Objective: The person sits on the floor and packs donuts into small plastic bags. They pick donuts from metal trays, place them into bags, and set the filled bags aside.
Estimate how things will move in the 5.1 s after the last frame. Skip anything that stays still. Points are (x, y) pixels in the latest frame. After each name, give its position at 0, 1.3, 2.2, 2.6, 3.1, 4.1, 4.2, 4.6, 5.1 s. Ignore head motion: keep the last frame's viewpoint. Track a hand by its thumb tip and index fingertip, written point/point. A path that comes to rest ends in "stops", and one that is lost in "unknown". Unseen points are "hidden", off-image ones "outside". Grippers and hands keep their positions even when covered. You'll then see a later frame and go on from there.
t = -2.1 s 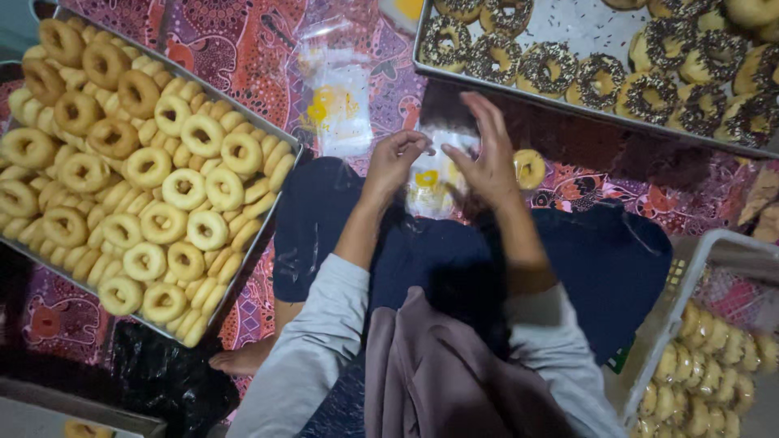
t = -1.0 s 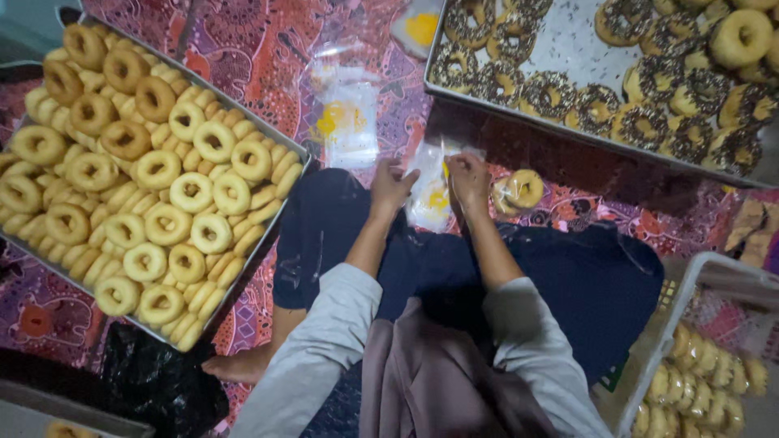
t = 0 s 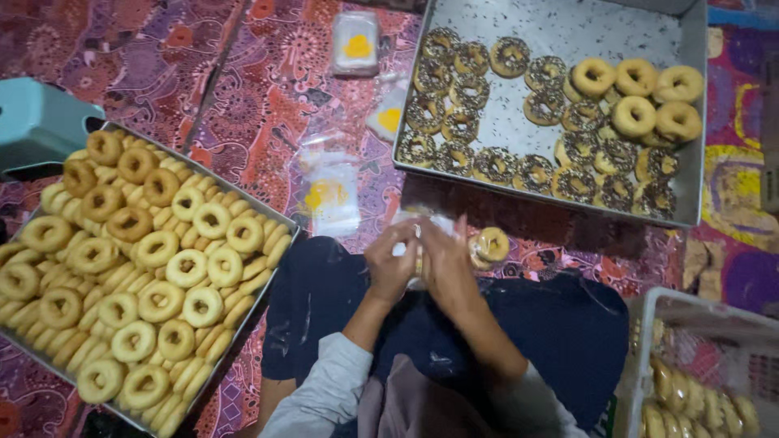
bagged donut: (492, 243) (492, 243) (492, 243) (492, 243) (492, 243) (498, 250) (488, 252) (609, 298) hidden
bagged donut: (480, 255) (480, 255) (480, 255) (480, 255) (480, 255) (493, 258) (481, 259) (598, 295) hidden
clear plastic bag with yellow logo: (420, 243) (407, 166) (382, 252) (362, 253) (371, 284) (490, 249) (479, 252) (608, 305) hidden
chocolate sprinkle donut: (544, 107) (411, 179) (373, 272) (351, 275) (366, 296) (498, 245) (489, 248) (612, 302) hidden
left hand: (416, 236)/(416, 229) (409, 179)/(431, 162) (375, 224)/(380, 214) (347, 226)/(351, 214) (348, 259)/(355, 258) (488, 245)/(474, 231) (476, 250)/(469, 243) (558, 293)/(556, 276) (421, 226)/(413, 216)
right hand: (423, 244)/(420, 215) (422, 199)/(431, 163) (388, 251)/(381, 229) (429, 236)/(422, 214) (389, 255)/(382, 251) (489, 249)/(497, 236) (477, 250)/(487, 238) (607, 305)/(608, 288) (667, 329)/(697, 342)

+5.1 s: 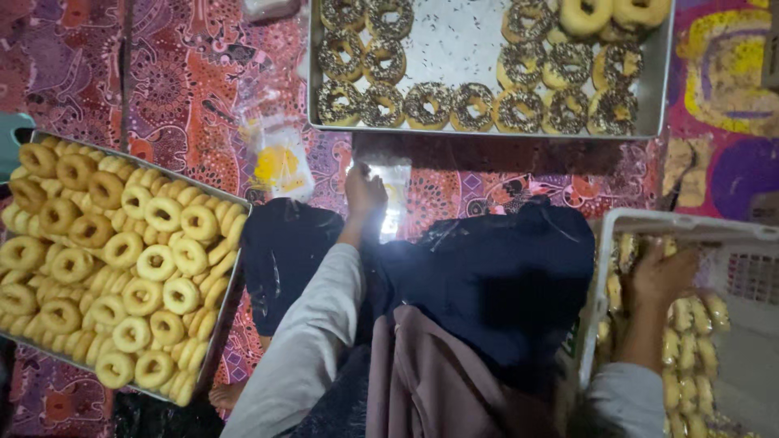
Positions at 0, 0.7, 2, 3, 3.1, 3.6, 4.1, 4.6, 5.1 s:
clear plastic bag with yellow logo: (387, 201) (382, 224) (399, 230) (408, 236) (431, 223) (469, 118) (440, 90) (426, 115) (437, 132)
chocolate sprinkle donut: (585, 13) (585, 13) (585, 13) (585, 13) (585, 13) (585, 13) (566, 35) (578, 43) (452, 187)
left hand: (375, 173)/(364, 164) (417, 216)/(417, 213) (376, 208)/(378, 204) (391, 203)/(390, 191) (435, 213)/(435, 206) (446, 99)/(449, 79) (434, 75)/(430, 56) (424, 101)/(416, 83) (419, 122)/(421, 109)
right hand: (656, 232)/(691, 239) (455, 233)/(467, 204) (411, 205)/(406, 197) (425, 233)/(425, 211) (441, 225)/(436, 198) (469, 129)/(478, 85) (579, 65)/(558, 44) (573, 70)/(582, 26) (455, 195)/(483, 157)

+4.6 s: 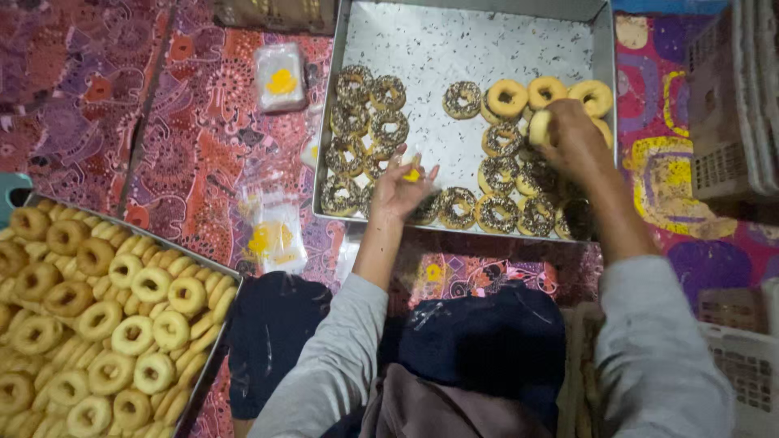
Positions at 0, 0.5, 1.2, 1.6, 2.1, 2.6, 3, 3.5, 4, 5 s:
clear plastic bag with yellow logo: (411, 174) (421, 193) (384, 244) (347, 326) (285, 364) (287, 345) (287, 351) (302, 359) (302, 321) (454, 270)
chocolate sprinkle donut: (543, 129) (438, 241) (388, 289) (333, 334) (264, 391) (273, 365) (275, 366) (297, 367) (300, 324) (455, 270)
clear plastic bag with yellow logo: hidden hidden hidden hidden hidden (359, 287) (359, 287) (359, 287) (359, 287) (387, 284)
left hand: (411, 162)/(404, 146) (405, 182)/(408, 170) (419, 302)/(422, 290) (336, 331)/(333, 322) (281, 344)/(280, 330) (269, 343)/(269, 337) (271, 349)/(273, 337) (268, 339)/(279, 331) (278, 329)/(278, 335) (377, 255)/(371, 241)
right hand: (540, 148)/(546, 113) (436, 250)/(462, 218) (416, 255)/(409, 232) (355, 309)/(355, 290) (285, 357)/(270, 343) (331, 343)/(326, 330) (355, 294)/(352, 280) (312, 327)/(304, 319) (324, 316)/(327, 310) (400, 265)/(399, 254)

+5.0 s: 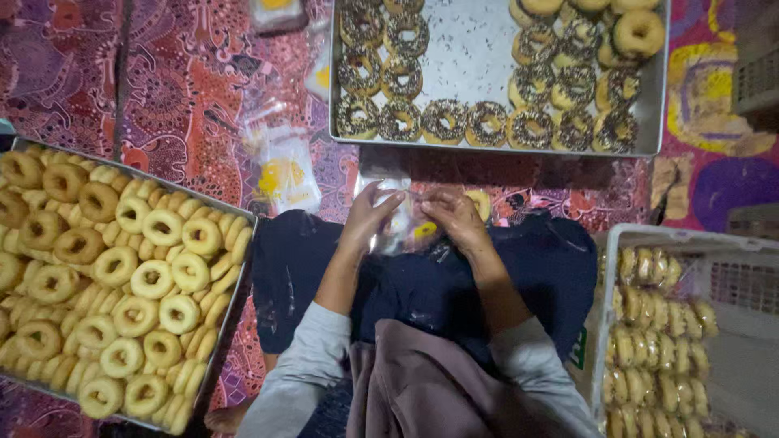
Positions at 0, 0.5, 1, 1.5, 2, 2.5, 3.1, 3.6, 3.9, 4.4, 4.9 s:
clear plastic bag with yellow logo: (411, 225) (413, 218) (454, 168) (445, 122) (409, 95) (415, 95) (337, 273) (288, 311) (294, 309) (295, 312) (296, 302)
chocolate sprinkle donut: (531, 86) (531, 86) (531, 86) (531, 86) (511, 84) (445, 119) (339, 275) (295, 312) (300, 311) (301, 315) (300, 303)
left hand: (400, 195)/(392, 183) (397, 203)/(397, 196) (462, 205)/(458, 191) (413, 89)/(407, 86) (380, 89)/(397, 88) (433, 97)/(450, 81) (332, 255)/(335, 247) (294, 279)/(296, 270) (284, 283)/(285, 277) (292, 277)/(288, 270) (295, 280)/(296, 271)
right hand: (423, 205)/(421, 196) (435, 216)/(429, 200) (457, 190)/(451, 162) (487, 123)/(478, 120) (500, 114)/(526, 86) (449, 129)/(453, 88) (352, 244)/(349, 230) (297, 293)/(276, 278) (353, 230)/(346, 212) (300, 270)/(288, 252) (313, 250)/(310, 234)

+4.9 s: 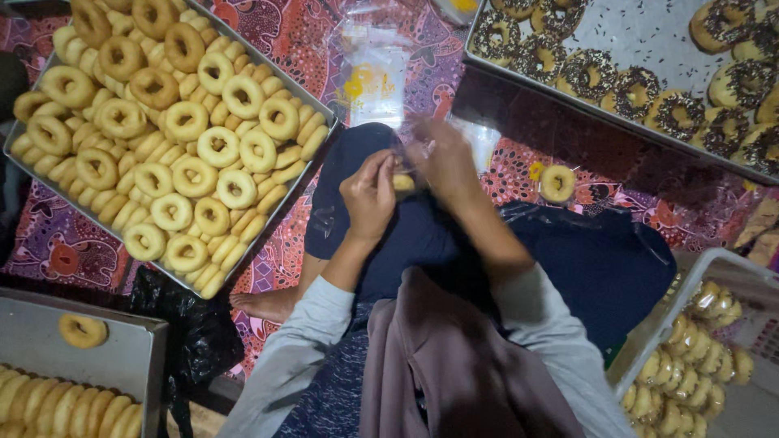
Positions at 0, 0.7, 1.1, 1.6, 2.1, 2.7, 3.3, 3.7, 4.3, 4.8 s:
clear plastic bag with yellow logo: (403, 176) (399, 187) (414, 174) (582, 187) (574, 198) stops
chocolate sprinkle donut: (403, 181) (400, 190) (414, 172) (583, 187) (574, 198) stops
clear plastic bag with yellow logo: hidden (465, 159) (465, 159) (465, 159) (473, 159) (485, 156) (502, 161) (536, 136) (548, 69) (487, 36)
chocolate sprinkle donut: (721, 24) (721, 24) (721, 24) (721, 24) (721, 24) (721, 24) (721, 24) (721, 24) (721, 24) (635, 25)
left hand: (388, 163)/(391, 156) (379, 164)/(383, 163) (393, 172)/(386, 175) (464, 143)/(471, 126) (458, 148)/(465, 135) (481, 142)/(483, 138) (510, 139)/(511, 135) (512, 108)/(517, 98) (547, 34)/(537, 22) (455, 23)/(487, 22)
right hand: (416, 140)/(420, 121) (417, 162)/(404, 160) (435, 175)/(434, 175) (579, 165)/(604, 157) (517, 142)/(520, 132) (507, 148)/(524, 133) (533, 140)/(530, 131) (581, 126)/(581, 113) (622, 69)/(616, 67) (612, 59)/(634, 29)

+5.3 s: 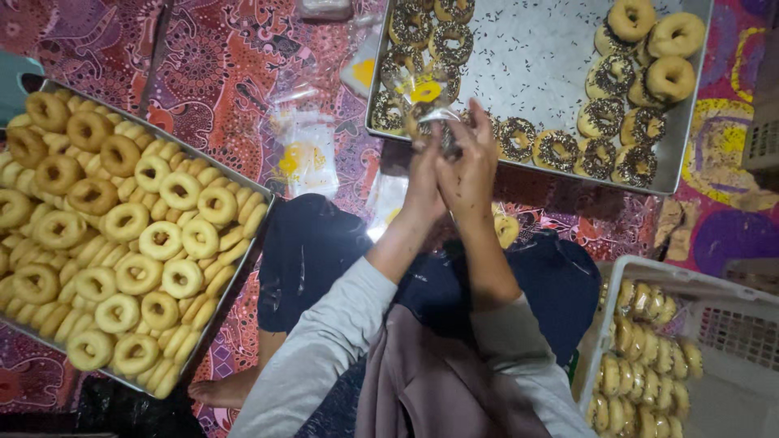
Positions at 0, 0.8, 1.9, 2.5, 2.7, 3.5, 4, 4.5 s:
clear plastic bag with yellow logo: (487, 216) (487, 216) (487, 216) (487, 216) (477, 211) (475, 197) (718, 321) hidden
chocolate sprinkle donut: (487, 216) (487, 216) (487, 216) (487, 216) (477, 211) (475, 197) (718, 321) hidden
clear plastic bag with yellow logo: (505, 229) (505, 229) (505, 229) (505, 229) (501, 227) (480, 204) (718, 321) hidden
chocolate sprinkle donut: (505, 229) (505, 229) (505, 229) (505, 229) (501, 227) (480, 204) (718, 321) hidden
clear plastic bag with yellow logo: (425, 97) (304, 288) (319, 282) (461, 221) (539, 222) (486, 190) (720, 320) hidden
chocolate sprinkle donut: (438, 131) (291, 308) (311, 291) (463, 223) (541, 222) (496, 189) (724, 319) hidden
left hand: (430, 126)/(448, 116) (292, 262)/(302, 257) (292, 260)/(297, 258) (434, 226)/(428, 219) (503, 230)/(484, 209) (476, 190)/(479, 188) (445, 206)/(444, 198) (382, 182)/(377, 183)
right hand: (432, 145)/(449, 109) (305, 286)/(308, 281) (333, 246)/(322, 243) (480, 217)/(470, 214) (557, 222)/(548, 218) (487, 189)/(495, 189) (667, 301)/(682, 291) (675, 317)/(684, 313)

